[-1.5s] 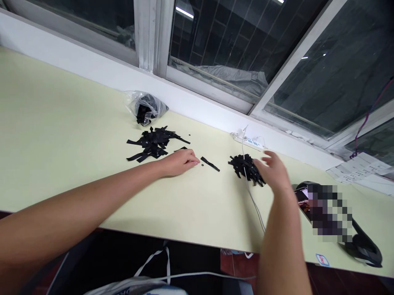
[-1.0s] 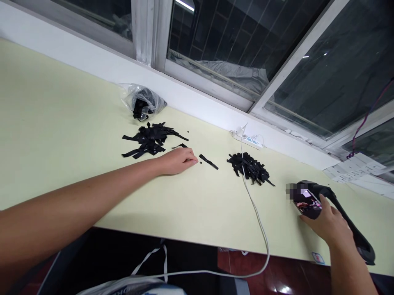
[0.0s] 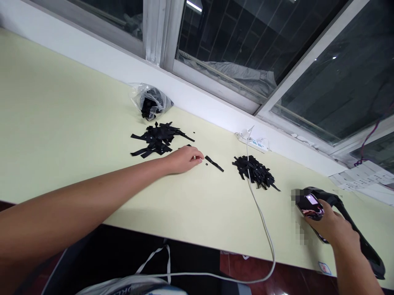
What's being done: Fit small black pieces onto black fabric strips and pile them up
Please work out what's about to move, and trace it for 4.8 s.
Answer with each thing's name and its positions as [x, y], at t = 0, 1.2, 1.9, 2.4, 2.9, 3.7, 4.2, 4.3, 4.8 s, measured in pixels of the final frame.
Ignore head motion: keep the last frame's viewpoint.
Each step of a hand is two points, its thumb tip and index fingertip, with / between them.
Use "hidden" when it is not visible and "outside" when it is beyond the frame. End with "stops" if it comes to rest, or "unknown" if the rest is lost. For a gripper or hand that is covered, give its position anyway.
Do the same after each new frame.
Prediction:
smartphone: [311, 206] [320, 212] stops
black fabric strip: [214, 163] [226, 166] [209, 160] [212, 158] [214, 156] [214, 155] stops
left hand: [203, 160]/[204, 163] [204, 162]/[204, 164] [206, 158]/[206, 160] [207, 157]/[207, 157] [208, 158]/[208, 159] [207, 159]/[203, 156] [208, 158]/[203, 153] stops
right hand: [306, 213]/[320, 200] [223, 158]/[224, 161] [207, 164]/[211, 164] [211, 158]/[212, 159] [209, 156]/[213, 156] [207, 156]/[212, 155] [209, 155]/[214, 154] stops

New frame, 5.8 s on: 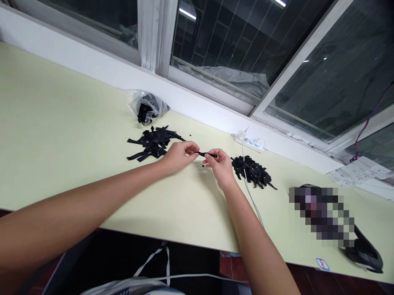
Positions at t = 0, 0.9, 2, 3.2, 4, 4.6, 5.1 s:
black fabric strip: [206, 154] [207, 155] [207, 155] [198, 155] [200, 153] [206, 158] [202, 156]
right hand: [205, 154]/[209, 154] [206, 154]/[210, 154] [205, 155]/[208, 154] [201, 158]/[200, 159] [205, 166]/[203, 166] [204, 165]/[203, 167] [217, 159]/[217, 158]

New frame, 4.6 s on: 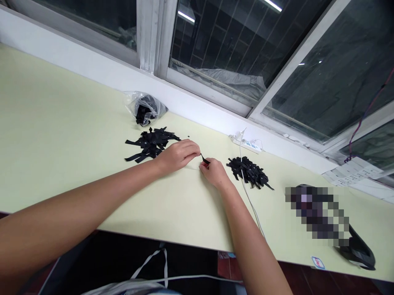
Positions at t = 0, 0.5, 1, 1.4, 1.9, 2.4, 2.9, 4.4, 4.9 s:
black fabric strip: [204, 159] [200, 157] [200, 163] [200, 164] [194, 158] [195, 158] [201, 155] hidden hidden
left hand: [197, 153]/[200, 157] [195, 152]/[196, 155] [198, 159]/[199, 162] [196, 159]/[197, 162] [196, 161]/[197, 160] [198, 160]/[196, 160] [198, 155]/[198, 149] [195, 158]/[195, 159] [200, 166]/[191, 169]
right hand: [202, 166]/[201, 168] [215, 160]/[215, 159] [202, 157]/[204, 157] [201, 159]/[202, 159] [199, 161]/[201, 160] [197, 161]/[202, 158] [206, 157]/[206, 155] [199, 162]/[199, 158] [197, 165]/[198, 163]

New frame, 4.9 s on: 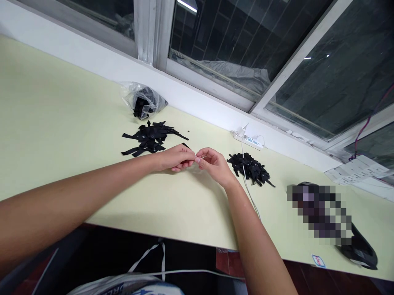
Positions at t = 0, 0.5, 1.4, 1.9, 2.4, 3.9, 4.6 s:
black fabric strip: [184, 145] [184, 145] [184, 145] [184, 145] [184, 145] [190, 148] [200, 150]
left hand: [199, 161]/[190, 164] [199, 162]/[188, 165] [199, 163]/[187, 166] [200, 163]/[188, 166] [184, 145]/[187, 141] [194, 153]/[195, 155] [192, 149]/[197, 141]
right hand: [196, 160]/[197, 158] [196, 160]/[197, 159] [194, 161]/[196, 160] [195, 160]/[197, 161] [198, 157]/[197, 155] [196, 153]/[197, 153] [202, 151]/[201, 153]

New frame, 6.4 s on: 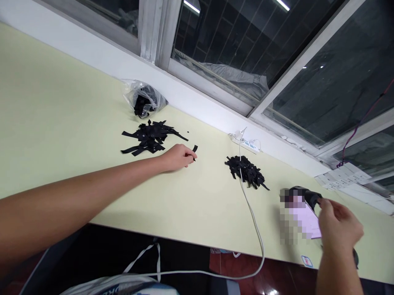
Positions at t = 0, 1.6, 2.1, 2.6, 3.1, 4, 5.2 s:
black fabric strip: [195, 150] [196, 155] [193, 156] [194, 156] [194, 156] [198, 154] [212, 153]

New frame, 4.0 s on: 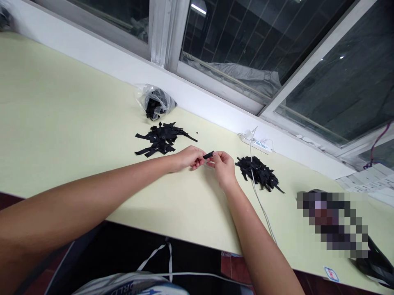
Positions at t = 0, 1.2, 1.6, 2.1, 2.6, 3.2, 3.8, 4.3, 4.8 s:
black fabric strip: [208, 155] [222, 154] [220, 154] [220, 155] [216, 155] [214, 154] [209, 154] [205, 155] [209, 151]
left hand: [203, 161]/[204, 163] [202, 158]/[206, 162] [203, 158]/[207, 159] [197, 148]/[201, 145] [208, 151]/[212, 151] [209, 157]/[208, 156] [209, 158]/[207, 157] [209, 156]/[205, 151] [208, 151]/[206, 150]
right hand: [213, 151]/[212, 157] [227, 149]/[226, 153] [226, 150]/[225, 154] [224, 150]/[227, 155] [222, 150]/[224, 155] [216, 151]/[218, 154] [211, 153]/[213, 154] stops

